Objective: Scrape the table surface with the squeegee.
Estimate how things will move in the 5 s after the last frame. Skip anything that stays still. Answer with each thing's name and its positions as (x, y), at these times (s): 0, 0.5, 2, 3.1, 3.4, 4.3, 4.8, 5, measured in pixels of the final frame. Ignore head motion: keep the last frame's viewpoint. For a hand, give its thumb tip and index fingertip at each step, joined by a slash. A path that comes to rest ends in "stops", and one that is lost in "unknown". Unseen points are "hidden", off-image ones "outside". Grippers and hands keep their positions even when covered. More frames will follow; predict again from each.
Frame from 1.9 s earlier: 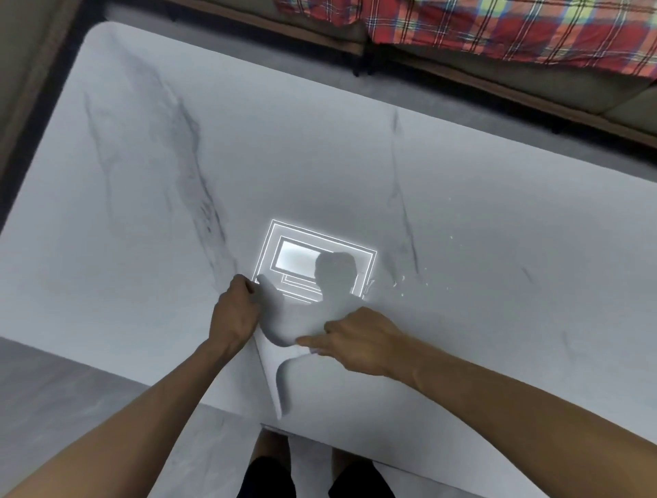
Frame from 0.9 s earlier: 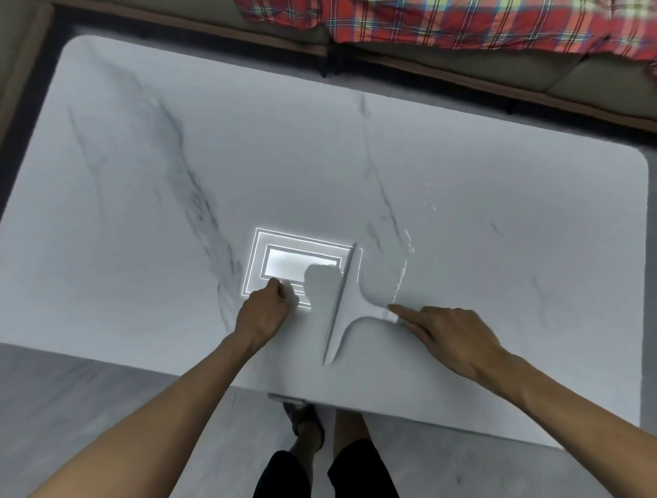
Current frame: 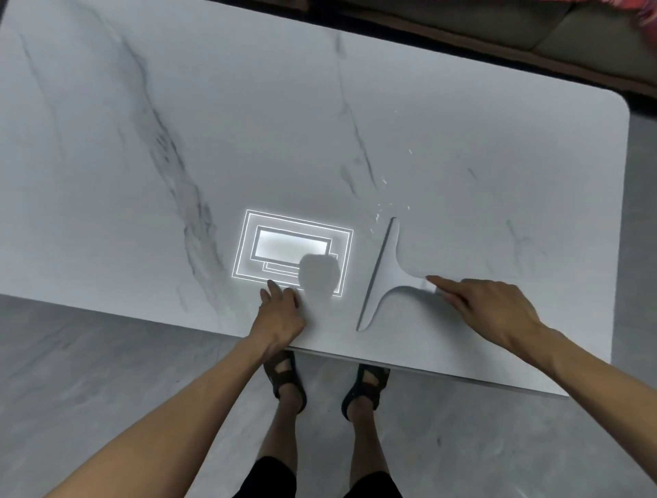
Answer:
white squeegee: (393, 276) (263, 329) (364, 340) (426, 359) (500, 311) (418, 265) (493, 205) (471, 118)
left hand: (291, 320)/(294, 308) (208, 302)/(207, 295) (325, 351)/(325, 338) (353, 353)/(356, 348) (372, 352)/(373, 346) (364, 328)/(363, 324) (368, 265)/(366, 276) (351, 222)/(346, 238)
right hand: (444, 287)/(426, 271) (299, 320)/(281, 309) (409, 333)/(387, 322) (471, 344)/(446, 336) (553, 304)/(525, 293) (474, 256)/(450, 250) (549, 214)/(524, 202) (508, 150)/(493, 142)

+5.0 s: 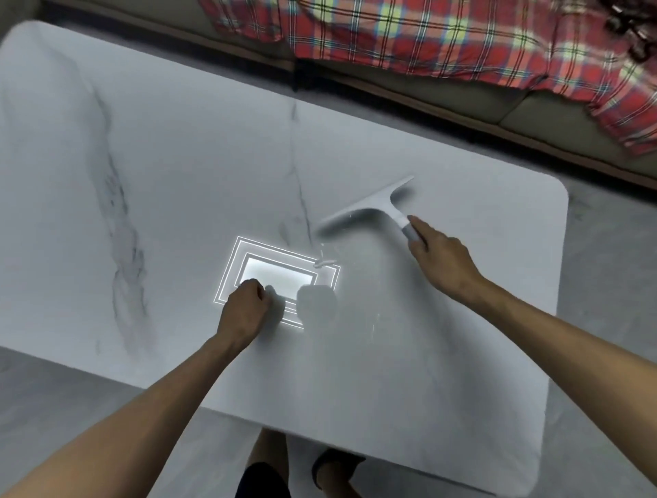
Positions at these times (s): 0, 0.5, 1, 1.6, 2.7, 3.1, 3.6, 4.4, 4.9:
white squeegee: (382, 201) (336, 107) (405, 191) (388, 124) (405, 151) (339, 155) (425, 270) (458, 187) (503, 161)
left hand: (266, 286)/(262, 301) (275, 241)/(272, 239) (280, 251)/(281, 242) (287, 280)/(291, 268) (284, 282)/(291, 272) (276, 294)/(277, 280) (317, 294)/(323, 294) (370, 274)/(359, 256) (363, 271)/(360, 263)
right hand: (413, 236)/(405, 225) (358, 127)/(353, 115) (439, 221)/(432, 203) (400, 144)/(397, 141) (426, 170)/(422, 161) (365, 186)/(356, 166) (480, 293)/(457, 270) (484, 221)/(479, 201) (515, 185)/(514, 169)

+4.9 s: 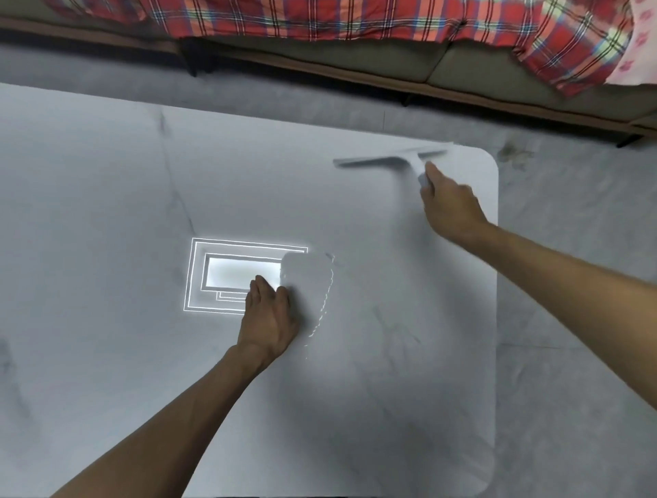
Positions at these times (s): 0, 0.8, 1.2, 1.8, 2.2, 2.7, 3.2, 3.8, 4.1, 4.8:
white squeegee: (410, 155) (379, 157) (346, 244) (430, 312) (281, 467) (260, 410) (404, 387) outside outside outside
left hand: (276, 310)/(276, 296) (273, 321)/(276, 306) (267, 351)/(269, 337) (277, 391)/(279, 386) (209, 444)/(207, 445) (232, 440)/(225, 425) (286, 435)/(285, 414) (218, 487)/(215, 487) outside/(252, 485) outside
right hand: (425, 184)/(425, 162) (389, 193)/(390, 169) (398, 285)/(383, 253) (482, 360)/(468, 325) (337, 482)/(311, 451) (316, 405)/(295, 389) (465, 417)/(447, 389) outside/(280, 495) outside/(327, 482) outside/(448, 493)

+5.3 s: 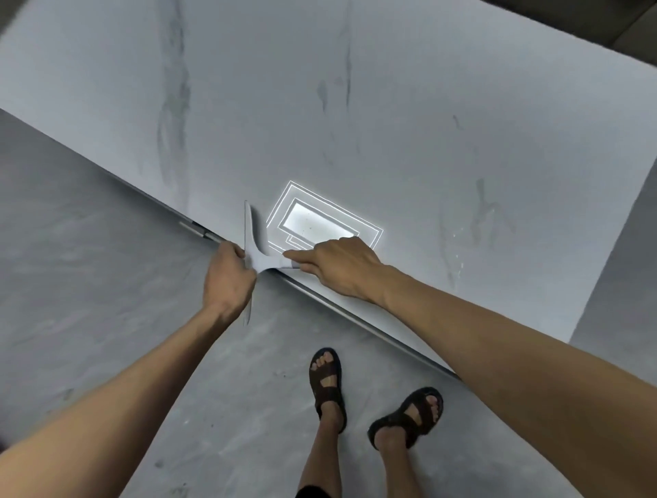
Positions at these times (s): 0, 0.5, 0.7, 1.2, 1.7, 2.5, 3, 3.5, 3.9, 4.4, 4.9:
white squeegee: (259, 262) (384, 257) (442, 280) (417, 330) (550, 343) (496, 257) (592, 122) (564, 127) outside (624, 150) (582, 27)
left hand: (247, 268)/(242, 260) (303, 284)/(307, 273) (324, 290)/(324, 276) (365, 321)/(371, 309) (417, 342)/(416, 326) (399, 303)/(401, 294) (436, 233)/(432, 233) (445, 182)/(453, 172) (465, 188)/(461, 179) stops
right hand: (297, 261)/(284, 251) (446, 280)/(429, 260) (503, 309)/(485, 285) (477, 343)/(454, 320) (623, 355)/(587, 330) (569, 264)/(536, 250) (644, 147)/(620, 139) (604, 181)/(596, 153) outside (653, 192)/(648, 171) (599, 63)/(592, 46)

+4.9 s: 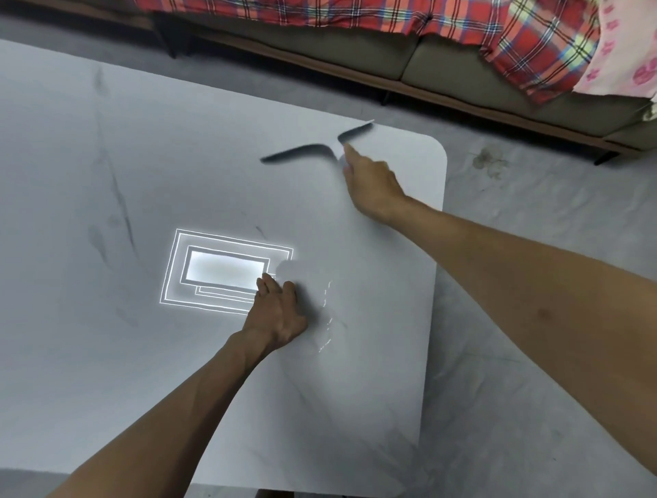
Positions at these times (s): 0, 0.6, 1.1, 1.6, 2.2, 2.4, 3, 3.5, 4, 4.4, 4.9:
white squeegee: (331, 141) (430, 173) (425, 268) (404, 191) (379, 259) (349, 219) (330, 309) (421, 321) (468, 339) (452, 358) outside
left hand: (288, 314)/(284, 298) (291, 312)/(288, 295) (296, 313)/(285, 296) (282, 361)/(283, 340) (271, 391)/(267, 406) (240, 416)/(239, 413) (274, 426)/(273, 411) (309, 427)/(300, 401) (328, 444)/(325, 424) (306, 442)/(304, 429) (242, 481)/(234, 478)
right hand: (356, 175)/(349, 153) (446, 195)/(439, 191) (443, 307)/(436, 293) (409, 233)/(406, 209) (403, 289)/(390, 266) (353, 252)/(347, 231) (405, 334)/(375, 308) (484, 353)/(462, 326) (533, 374)/(510, 345) (512, 390)/(486, 362) (343, 455)/(294, 463)

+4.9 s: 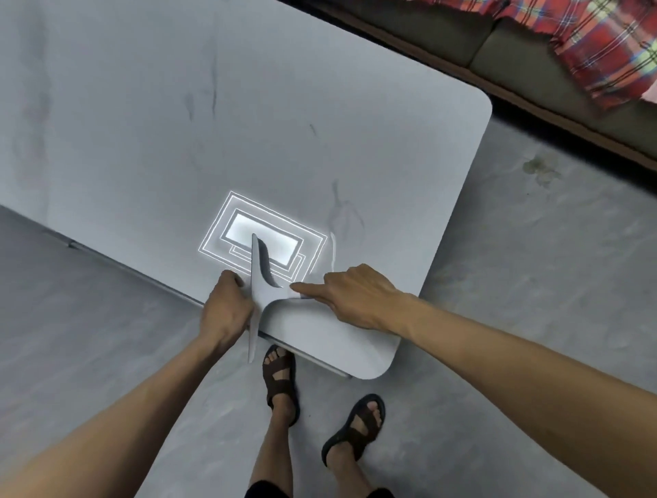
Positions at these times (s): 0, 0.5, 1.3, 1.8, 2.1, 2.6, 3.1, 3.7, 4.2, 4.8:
white squeegee: (266, 295) (341, 274) (456, 308) (281, 326) (297, 330) (437, 361) (346, 356) (226, 294) (423, 313) (251, 278)
left hand: (248, 290)/(242, 289) (296, 320)/(297, 312) (313, 339)/(319, 328) (252, 316)/(249, 323) (267, 343)/(270, 331) (332, 375)/(334, 360) (267, 337)/(264, 331) (219, 310)/(214, 306) (307, 340)/(308, 335) (239, 286)/(234, 287)
right hand: (334, 286)/(294, 278) (406, 290)/(378, 270) (511, 333)/(487, 309) (336, 329)/(311, 315) (358, 340)/(334, 324) (497, 388)/(473, 364) (391, 364)/(367, 345) (274, 291)/(263, 282) (479, 328)/(461, 311) (291, 270)/(279, 266)

